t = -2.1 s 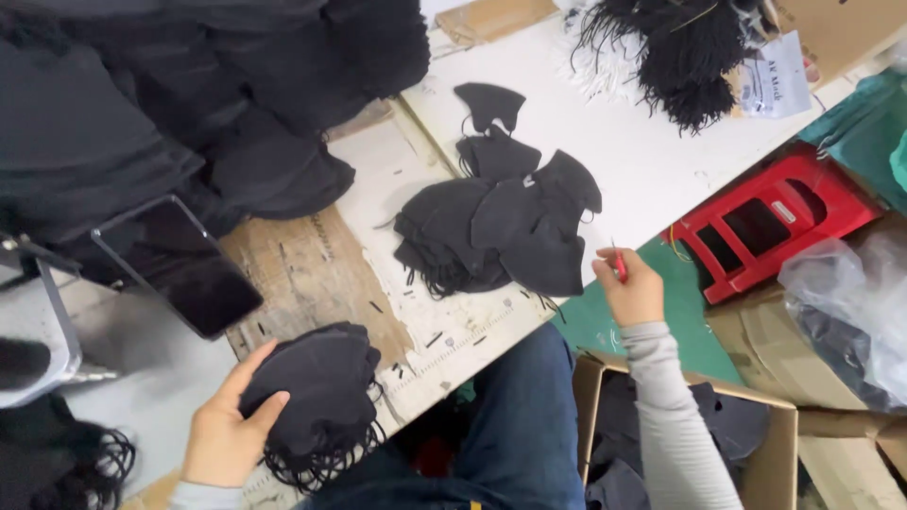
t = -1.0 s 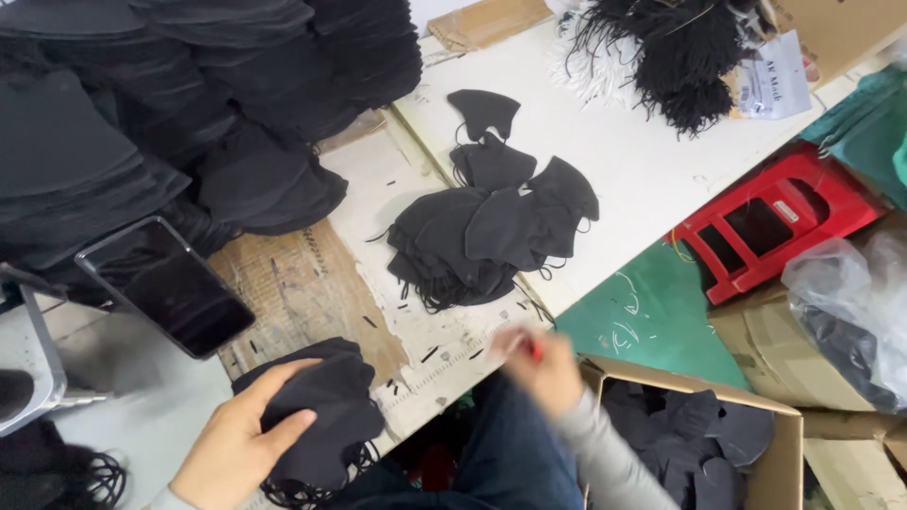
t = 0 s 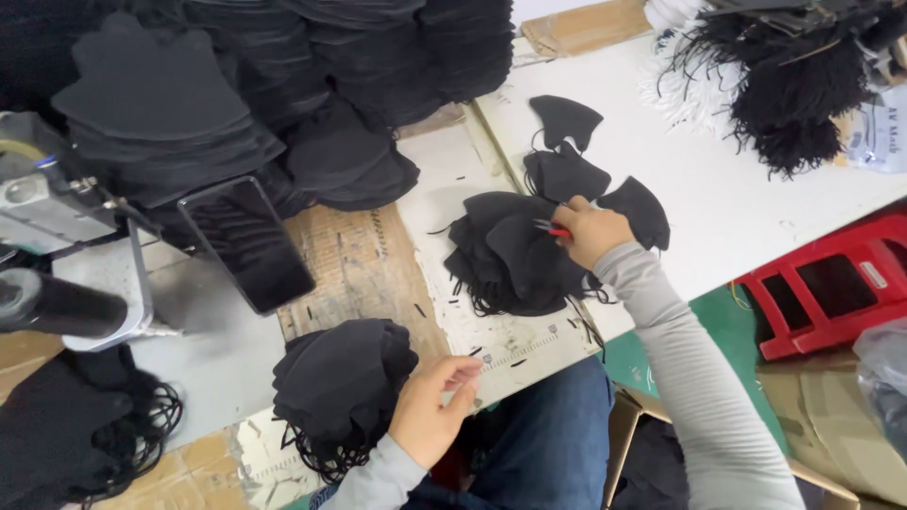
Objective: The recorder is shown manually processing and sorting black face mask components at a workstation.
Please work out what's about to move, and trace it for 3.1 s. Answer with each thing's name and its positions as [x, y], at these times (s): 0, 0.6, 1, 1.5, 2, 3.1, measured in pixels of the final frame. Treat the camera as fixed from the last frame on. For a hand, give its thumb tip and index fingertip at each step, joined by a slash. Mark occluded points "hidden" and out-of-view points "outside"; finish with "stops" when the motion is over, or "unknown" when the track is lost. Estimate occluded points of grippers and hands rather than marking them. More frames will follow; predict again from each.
red thread snips: [553, 228] [627, 247] [539, 388] [534, 394] [528, 400] [594, 414]
black face mask: [527, 252] [526, 296] [528, 303] [522, 309] [520, 315] [414, 347]
left hand: [474, 385]/[476, 364] [506, 313]/[494, 331] [515, 336]/[502, 348] [515, 343]/[501, 352] [515, 355]/[501, 360] [394, 377]/[393, 367]
right hand: [561, 241]/[556, 219] [614, 260]/[604, 228] [535, 397]/[536, 359] [529, 406]/[535, 370] [524, 412]/[532, 379] [573, 424]/[569, 390]

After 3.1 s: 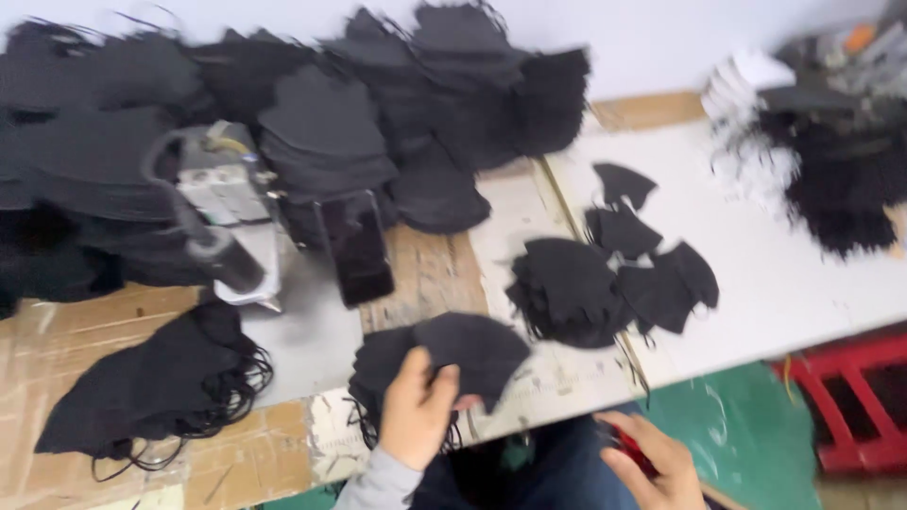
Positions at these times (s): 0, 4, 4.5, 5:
red thread snips: [628, 446] hidden [637, 366] [568, 293]
black face mask: [471, 354] [384, 361] stops
black face mask: [570, 280] [570, 280] [570, 280] [539, 299]

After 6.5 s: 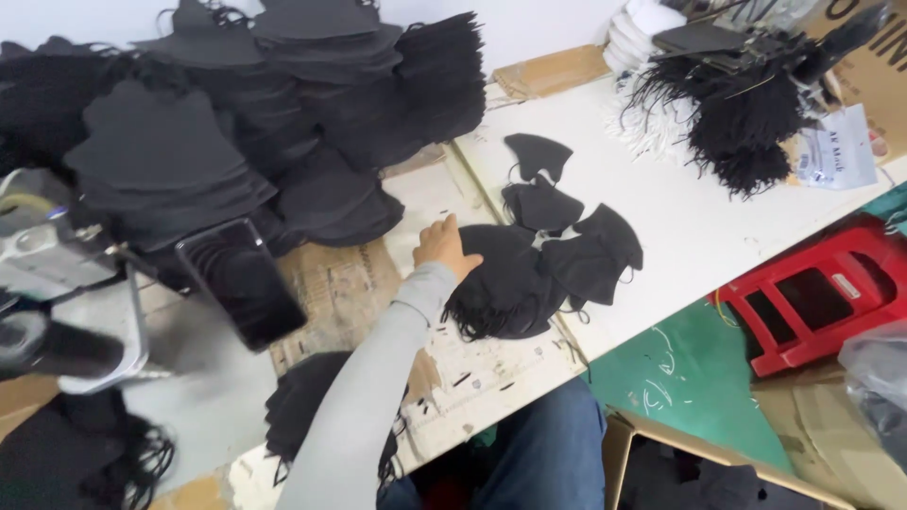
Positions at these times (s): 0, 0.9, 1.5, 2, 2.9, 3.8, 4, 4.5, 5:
red thread snips: [582, 305] [521, 243] [568, 241] [559, 252] [515, 243] [586, 204] [515, 279] [521, 247] [547, 224]
black face mask: [492, 262] [362, 398] [328, 391] [328, 391] hidden hidden hidden hidden hidden
small bunch of black masks: hidden [502, 276] [535, 290] [511, 300] [349, 377] [344, 373] hidden hidden hidden
black face mask: hidden hidden hidden hidden [495, 273] [521, 237] [444, 336] [354, 384] [357, 379]
black face mask: hidden hidden hidden hidden hidden hidden hidden [495, 279] [498, 257]
left hand: [474, 257]/[450, 220] [317, 395]/[304, 367] [439, 277]/[414, 245] [467, 283]/[468, 248] [338, 381]/[256, 346] [334, 379]/[251, 338] [402, 373]/[334, 299] [329, 391]/[276, 347] [332, 389]/[274, 345]
right hand: [682, 416]/[689, 412] [512, 259]/[518, 234] [554, 253]/[549, 251] [550, 264]/[540, 260] [507, 262]/[518, 236] [553, 230]/[555, 217] [508, 294]/[506, 275] [508, 271]/[528, 245] [528, 243]/[531, 233]

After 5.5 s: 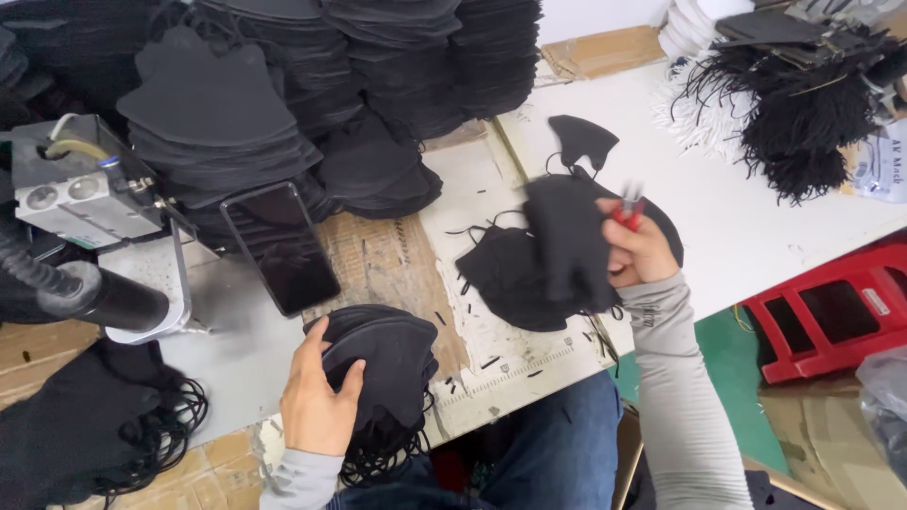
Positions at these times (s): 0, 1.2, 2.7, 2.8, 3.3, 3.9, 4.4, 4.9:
red thread snips: [628, 210] [562, 288] [506, 342] stops
stack of black masks: [380, 375] [380, 375] [346, 415] [342, 423] [332, 417] [365, 407] [375, 160] [350, 153]
black face mask: [567, 241] [372, 350] hidden hidden hidden hidden hidden hidden
left hand: [358, 362]/[318, 317] [339, 357]/[286, 314] [363, 409]/[352, 361] [364, 417]/[355, 368] [355, 446]/[336, 367] [383, 424]/[358, 347] [402, 173]/[376, 179] [362, 164]/[378, 198]
right hand: [601, 226]/[595, 209] [547, 287]/[551, 276] [418, 414]/[432, 380] [404, 417]/[420, 382] [391, 441]/[401, 355] [414, 407]/[404, 345] [548, 317]/[555, 295] [391, 179]/[405, 146]

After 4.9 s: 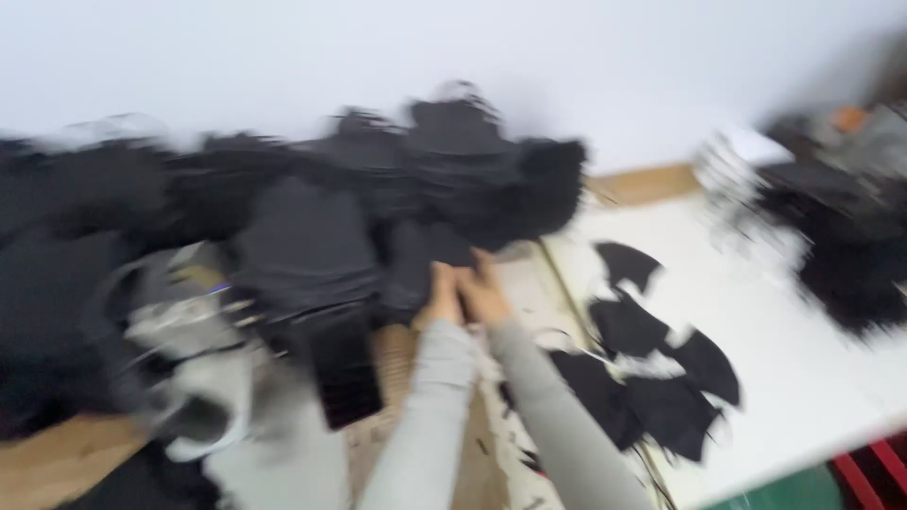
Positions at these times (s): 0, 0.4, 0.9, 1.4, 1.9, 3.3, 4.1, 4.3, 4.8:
red thread snips: [533, 462] [533, 462] [533, 462] [533, 462] [533, 462] outside outside outside outside
black face mask: [675, 415] [675, 415] [685, 396] [728, 406] [583, 390] [532, 460] [514, 471] [542, 465] [538, 479]
left hand: [440, 266]/[448, 295] [442, 268]/[440, 316] [493, 378]/[488, 375] [580, 414]/[587, 407] [568, 443]/[552, 460] outside [507, 497]/[507, 492] [516, 497]/[514, 487] [518, 509]/[516, 504]
right hand: [465, 282]/[479, 252] [607, 329]/[611, 308] [722, 451]/[720, 427] [803, 445]/[797, 430] [665, 458]/[646, 444] outside outside outside outside

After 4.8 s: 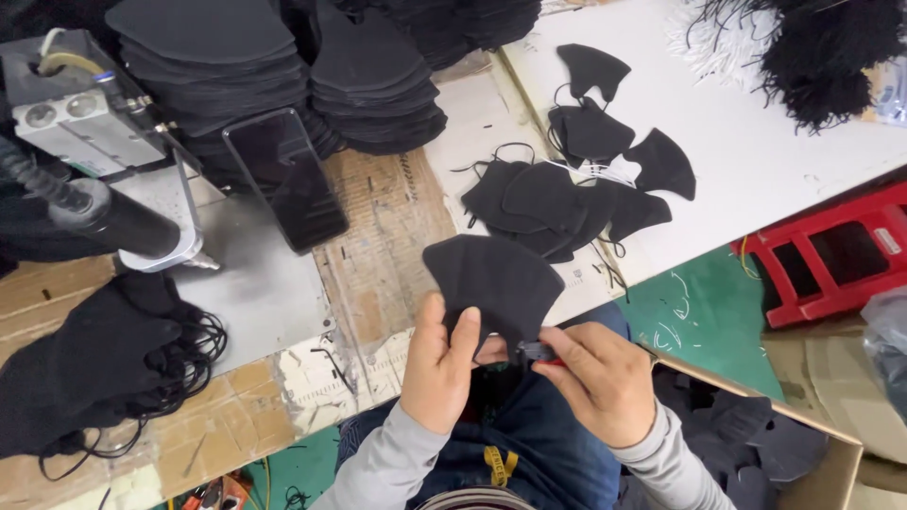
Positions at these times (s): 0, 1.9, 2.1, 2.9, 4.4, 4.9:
red thread snips: [541, 357] hidden [753, 475] [575, 258] [667, 308] [737, 428]
black face mask: [493, 288] [431, 304] [431, 304] hidden hidden hidden
black face mask: hidden [523, 223] [503, 225] [434, 302] [398, 294] [398, 294]
black face mask: hidden hidden hidden [539, 220] [477, 232] [676, 410]
left hand: [475, 313]/[473, 310] [488, 227]/[462, 179] [465, 222]/[463, 200] [422, 292]/[447, 250] [458, 233]/[471, 212] [491, 277]/[500, 265]

